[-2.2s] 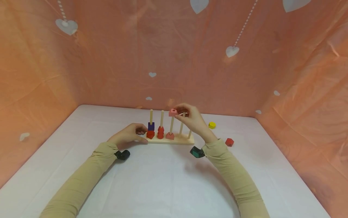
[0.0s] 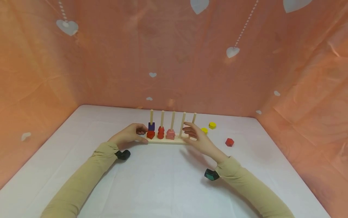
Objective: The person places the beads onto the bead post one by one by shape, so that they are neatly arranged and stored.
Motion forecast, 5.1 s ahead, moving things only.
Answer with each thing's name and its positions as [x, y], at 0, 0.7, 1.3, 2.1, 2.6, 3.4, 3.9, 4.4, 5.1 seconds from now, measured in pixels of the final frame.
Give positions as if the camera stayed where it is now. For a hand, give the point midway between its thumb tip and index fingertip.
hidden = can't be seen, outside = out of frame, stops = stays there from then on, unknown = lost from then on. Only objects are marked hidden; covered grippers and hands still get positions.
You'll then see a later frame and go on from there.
red hexagonal bead: [229, 142] [229, 142] [229, 142] [229, 143] [228, 145] [213, 118] [197, 106] [185, 108] [185, 110]
right hand: [182, 132] [214, 132] [229, 137] [226, 143] [226, 144] [213, 117] [197, 106] [185, 108] [185, 110]

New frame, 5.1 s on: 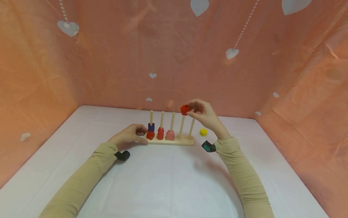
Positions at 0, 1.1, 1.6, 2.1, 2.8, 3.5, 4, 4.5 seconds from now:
red hexagonal bead: [185, 110] [180, 136] stops
right hand: [185, 110] [179, 135] [182, 135] [196, 127] [201, 128] [201, 131] [202, 133] [202, 135]

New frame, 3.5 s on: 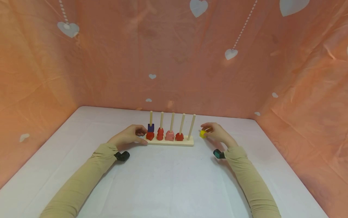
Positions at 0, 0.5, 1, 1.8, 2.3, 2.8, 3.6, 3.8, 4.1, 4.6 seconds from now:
yellow hexagonal bead: [203, 134] [204, 135] [204, 135] [207, 126] [202, 106] [185, 109] [183, 117] [182, 121] [181, 129] [180, 132]
right hand: [201, 131] [201, 134] [202, 135] [204, 126] [199, 105] [184, 108] [181, 117] [181, 122] [180, 129] [181, 131]

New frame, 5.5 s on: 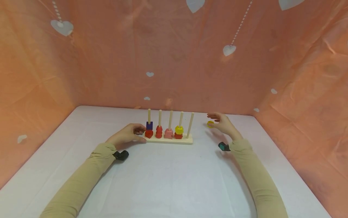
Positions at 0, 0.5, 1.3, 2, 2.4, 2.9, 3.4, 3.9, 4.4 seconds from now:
yellow hexagonal bead: [210, 124] [210, 124] [210, 124] [208, 126] [209, 119] [204, 102] [186, 104] [182, 112] [180, 121]
right hand: [206, 120] [207, 121] [207, 123] [207, 126] [206, 119] [201, 102] [185, 104] [180, 112] [179, 121]

